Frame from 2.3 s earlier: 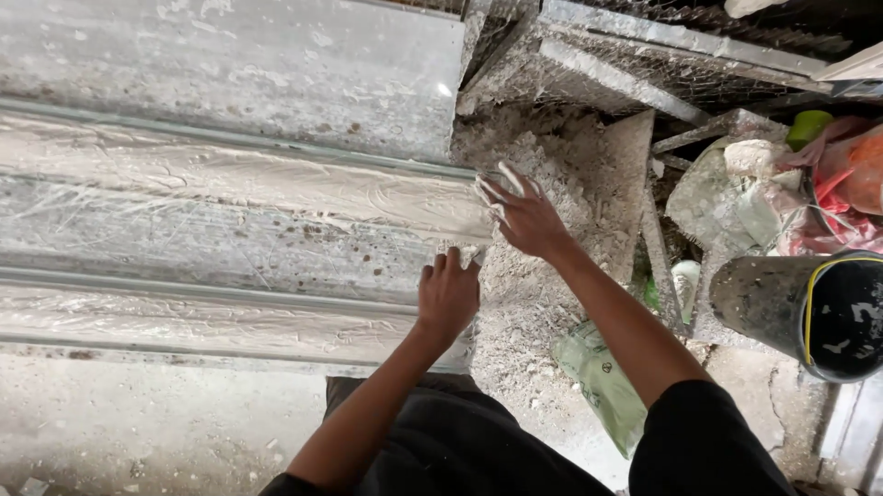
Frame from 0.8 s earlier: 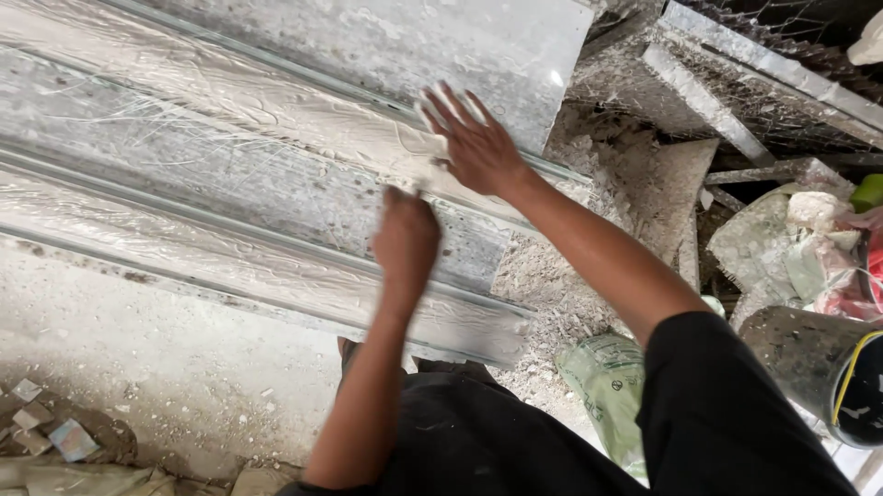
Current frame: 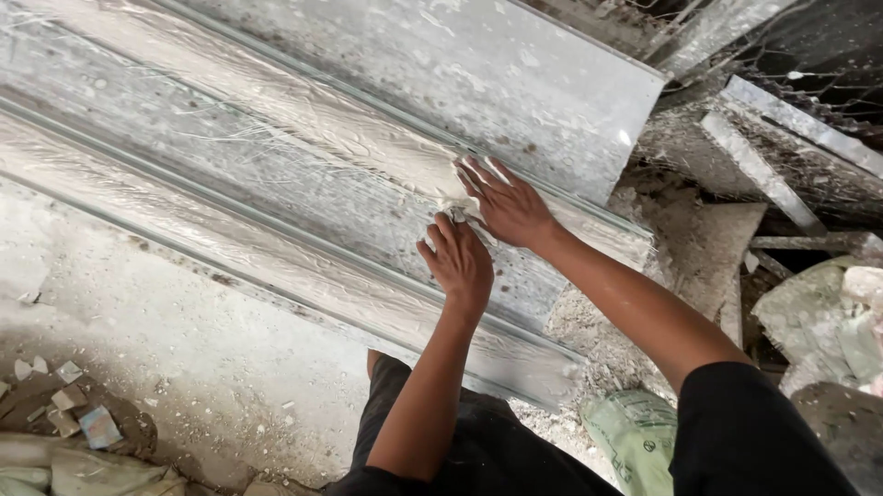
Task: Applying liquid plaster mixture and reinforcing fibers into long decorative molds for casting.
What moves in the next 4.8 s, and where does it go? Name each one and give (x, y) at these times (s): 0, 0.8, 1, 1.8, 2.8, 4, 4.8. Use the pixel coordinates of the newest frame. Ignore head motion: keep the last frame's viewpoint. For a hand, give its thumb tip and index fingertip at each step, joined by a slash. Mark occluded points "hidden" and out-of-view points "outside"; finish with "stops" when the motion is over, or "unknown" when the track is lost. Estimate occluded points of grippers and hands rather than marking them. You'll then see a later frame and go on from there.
left hand: (469, 238)/(460, 230) (285, 122)/(295, 115) (197, 71)/(216, 53) (379, 184)/(385, 179) outside outside outside
right hand: (475, 214)/(461, 169) (288, 104)/(288, 71) (275, 88)/(261, 25) (443, 192)/(444, 150) outside outside outside

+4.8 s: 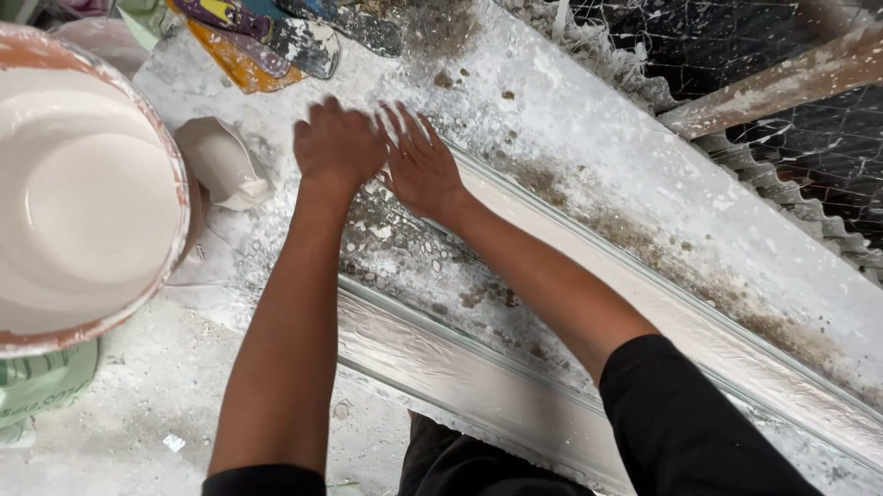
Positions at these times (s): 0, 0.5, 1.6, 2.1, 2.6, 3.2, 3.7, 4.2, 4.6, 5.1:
left hand: (375, 155)/(358, 145) (413, 135)/(386, 130) outside outside outside outside outside outside outside outside
right hand: (380, 174)/(381, 114) (421, 194)/(459, 150) (816, 437)/(851, 407) outside outside outside outside outside outside outside/(882, 469)

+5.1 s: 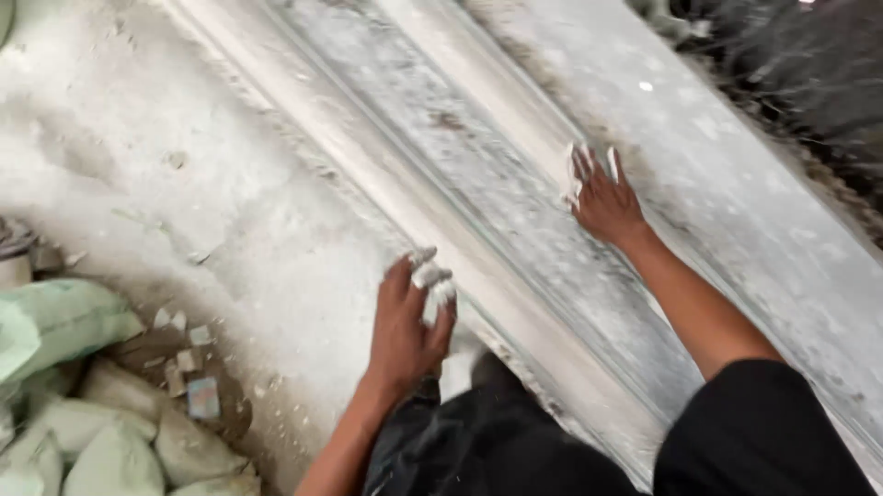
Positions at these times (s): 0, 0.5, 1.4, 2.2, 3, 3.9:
left hand: (450, 299)/(446, 272) (218, 82)/(214, 64) outside outside outside outside
right hand: (562, 203)/(568, 158) (413, 6)/outside outside outside outside outside

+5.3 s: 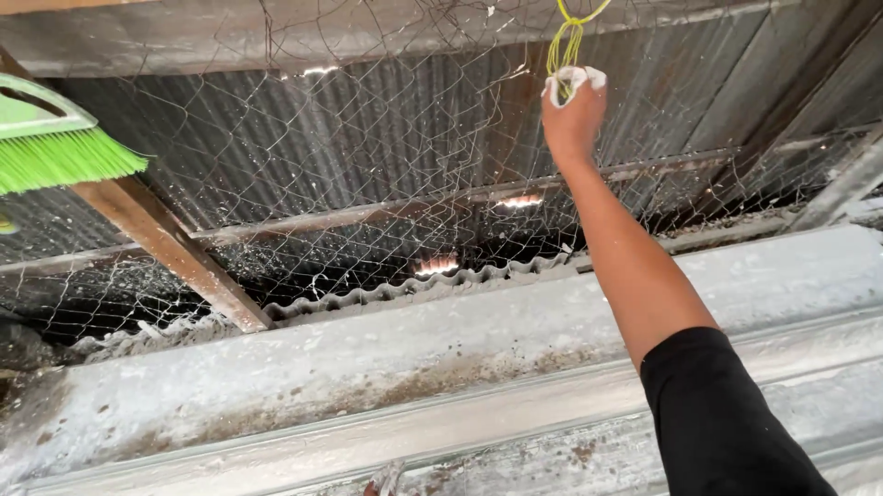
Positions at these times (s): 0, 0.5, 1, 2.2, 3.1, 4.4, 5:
yellow string loop: (564, 85) hidden hidden (210, 426) (116, 490) (113, 466) (113, 466)
right hand: (550, 83)/(569, 70) (614, 54)/(616, 40) unknown

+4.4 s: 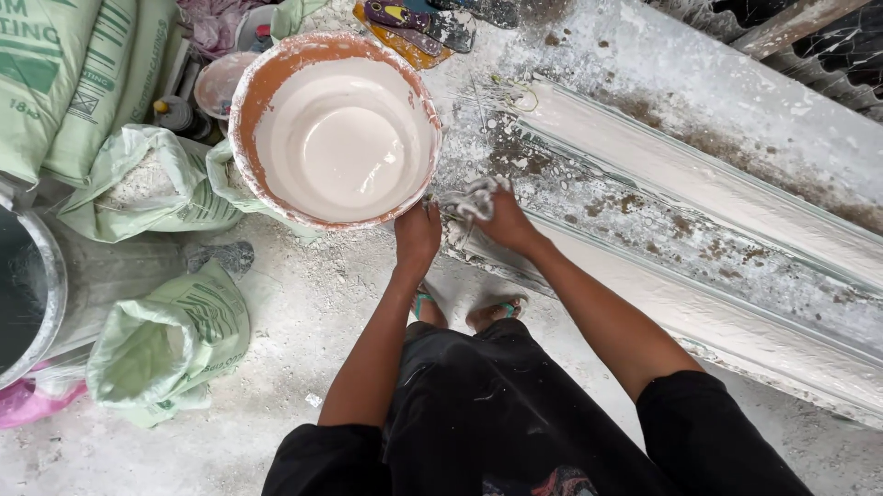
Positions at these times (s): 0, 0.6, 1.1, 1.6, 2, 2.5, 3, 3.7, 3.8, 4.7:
yellow string loop: (454, 215) (474, 218) (460, 221) (456, 219) (458, 211) (454, 216) (451, 197) (449, 194) (450, 198) (467, 211)
left hand: (436, 205)/(422, 194) (450, 221)/(441, 213) (437, 223)/(424, 209) (458, 258)/(457, 253) (484, 254)/(474, 240) (549, 276)/(544, 247) (482, 239)/(472, 225) (471, 236)/(471, 208) (484, 241)/(481, 218) (517, 249)/(505, 225)
right hand: (471, 216)/(475, 202) (508, 215)/(532, 211) (488, 226)/(498, 221) (489, 230)/(504, 221) (519, 240)/(530, 234) (600, 275)/(609, 268) (516, 246)/(522, 223) (479, 233)/(497, 199) (500, 234)/(522, 205) (672, 203)/(664, 202)

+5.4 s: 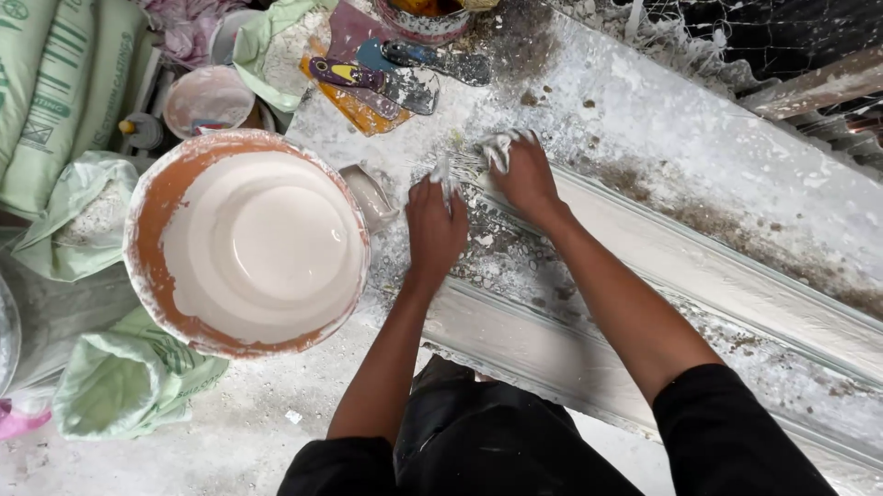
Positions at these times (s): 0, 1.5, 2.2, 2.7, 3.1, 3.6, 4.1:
yellow string loop: (469, 152) (494, 174) (490, 169) (508, 172) (525, 190) hidden hidden
left hand: (458, 194)/(439, 179) (465, 166)/(455, 157) (481, 206)/(483, 204) (505, 206)/(499, 188) (506, 213)/(501, 194) (550, 218)/(541, 197) (497, 203)/(494, 178)
right hand: (492, 164)/(493, 146) (544, 168)/(544, 161) (512, 177)/(536, 175) (533, 177)/(542, 176) (581, 219)/(589, 205) (612, 233)/(617, 219) (488, 177)/(500, 150)

